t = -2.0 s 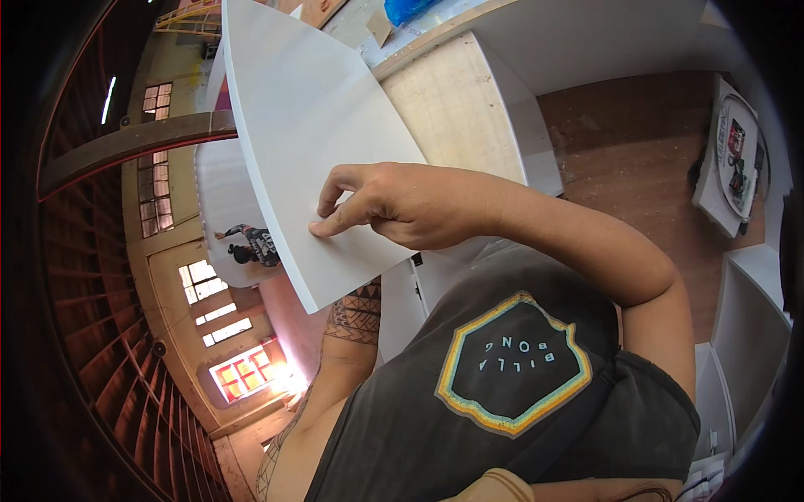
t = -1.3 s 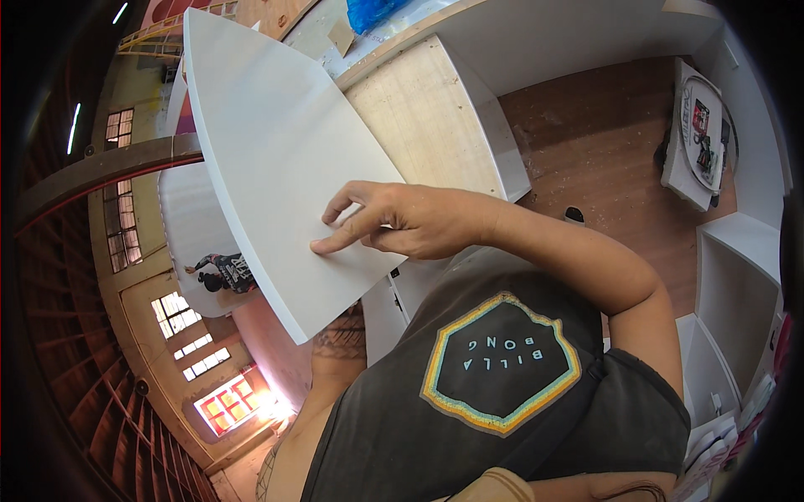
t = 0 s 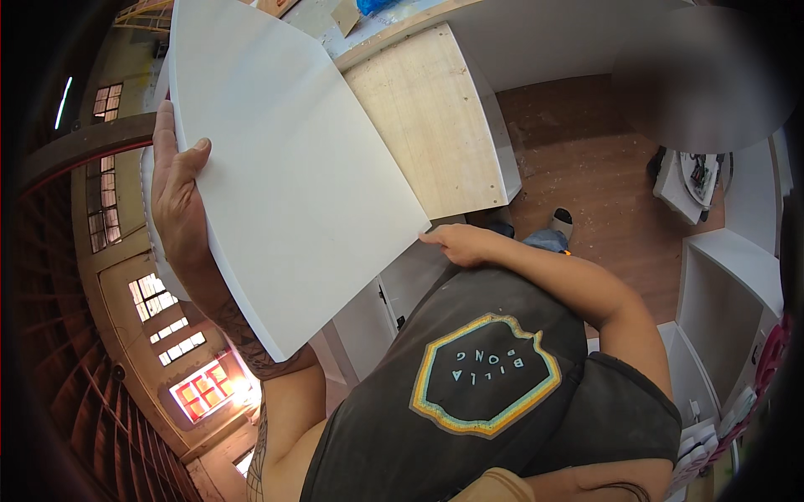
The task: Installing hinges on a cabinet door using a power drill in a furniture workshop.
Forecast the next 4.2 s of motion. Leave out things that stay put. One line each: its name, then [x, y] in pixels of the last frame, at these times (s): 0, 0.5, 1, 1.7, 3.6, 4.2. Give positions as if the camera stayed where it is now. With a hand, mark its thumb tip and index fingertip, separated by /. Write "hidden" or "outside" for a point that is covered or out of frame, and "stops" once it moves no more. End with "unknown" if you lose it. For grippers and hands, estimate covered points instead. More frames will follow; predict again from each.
white cabinet door panel: [286, 169] [293, 161] [285, 103] [411, 34] [434, 82] [419, 81]
left hand: [204, 136]/[188, 101] [209, 138]/[187, 102] [285, 112]/[293, 99] [396, 85]/[413, 82] [385, 157]/[402, 171] [379, 160]/[376, 154]
right hand: [447, 245]/[420, 223] [453, 241]/[445, 239] [258, 77]/[298, 66] outside [603, 104]/[595, 125] [574, 79]/[574, 100]

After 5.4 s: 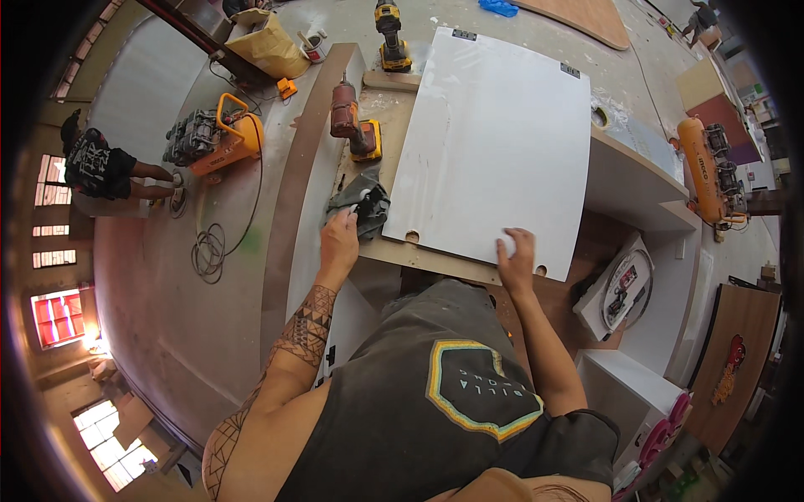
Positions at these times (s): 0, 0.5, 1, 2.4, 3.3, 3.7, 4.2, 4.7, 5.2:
black hinge plate with white roller: [350, 211] [395, 223] [409, 236] [414, 234] [412, 233] [414, 234] [409, 234] stops
left hand: [355, 215]/[350, 211] [385, 228]/[387, 220] [412, 240]/[409, 228] [400, 236]/[398, 232] [380, 231]/[375, 226] [349, 227]/[341, 220] [354, 216]/[343, 204] [352, 209]/[331, 190] [351, 226]/[338, 183]
right hand: [501, 241]/[508, 228] [415, 238]/[421, 230] [421, 244]/[413, 229] [428, 244]/[430, 229] [425, 243]/[428, 227] [433, 236]/[437, 222] [418, 248]/[418, 227] [417, 246]/[418, 224] [382, 219]/[376, 210]

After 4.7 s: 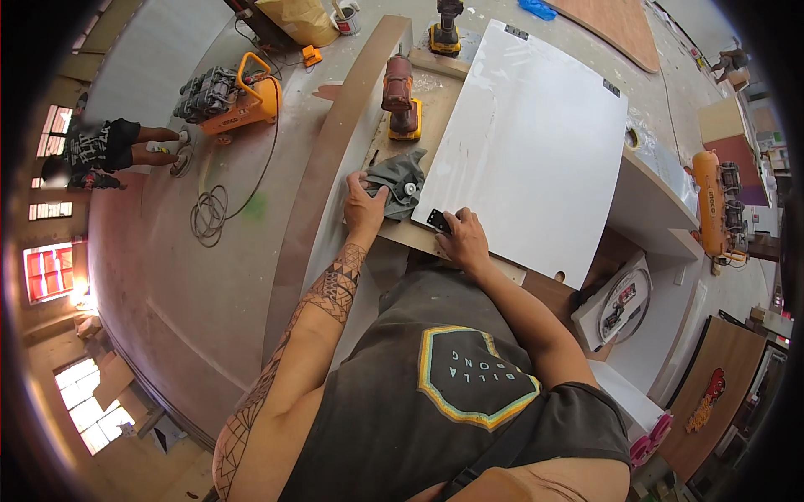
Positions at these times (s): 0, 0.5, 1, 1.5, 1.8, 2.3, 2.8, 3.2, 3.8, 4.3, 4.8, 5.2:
black hinge plate with white roller: [410, 188] [407, 182] [450, 183] [492, 185] stops
red and yellow impact driver: [401, 97] [401, 97] [401, 97] [401, 97] [401, 97] [401, 97] [401, 97] [401, 97] [401, 97] [394, 99] [415, 139] [404, 263]
small dark screws: hidden hidden hidden hidden hidden hidden hidden hidden [427, 219] [484, 246] [499, 235] [459, 232]
left hand: [380, 189]/[360, 166] [377, 206]/[370, 160] [382, 186]/[374, 177] [398, 163]/[388, 142] [406, 168]/[401, 171] [389, 180]/[387, 181] [383, 179]/[381, 189] [375, 179]/[374, 188] [425, 214]/[424, 208] [412, 108]/[395, 98] [425, 140]/[419, 134] [417, 279]/[412, 263]
right hand: [442, 236]/[446, 214] [409, 203]/[403, 193] [402, 185]/[406, 178] [493, 192]/[498, 181] [418, 196]/[430, 182] [417, 187]/[424, 187] [436, 221]/[441, 218] [439, 230]/[444, 226] [449, 202]/[425, 206] [491, 241]/[480, 236] [507, 224]/[500, 216] [467, 218]/[457, 217]

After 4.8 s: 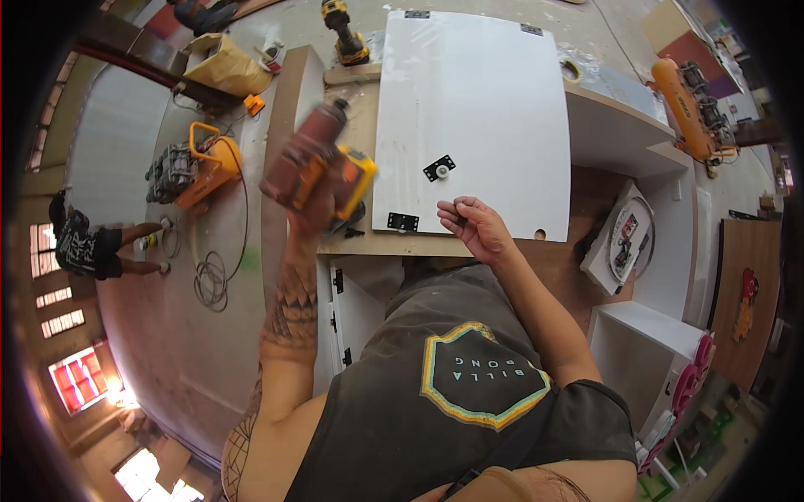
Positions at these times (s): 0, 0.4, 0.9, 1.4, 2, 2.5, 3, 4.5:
red and yellow impact driver: [318, 166] [366, 276] [360, 281] [357, 278] [353, 294] [352, 295] [352, 297] [358, 274]
small dark screws: [456, 217] [415, 228] [406, 234] hidden hidden hidden hidden hidden
left hand: [338, 159]/[333, 155] [391, 286]/[381, 272] [387, 275]/[375, 263] [382, 271]/[373, 267] [375, 286]/[367, 285] [374, 288]/[366, 285] [374, 290]/[367, 288] [375, 267]/[365, 266]
right hand: [460, 204]/[451, 198] [417, 212]/[409, 215] [407, 218]/[399, 224] [419, 225]/[420, 214] [416, 230]/[415, 215] [414, 228]/[416, 214] [409, 227]/[414, 216] [406, 230]/[411, 219]

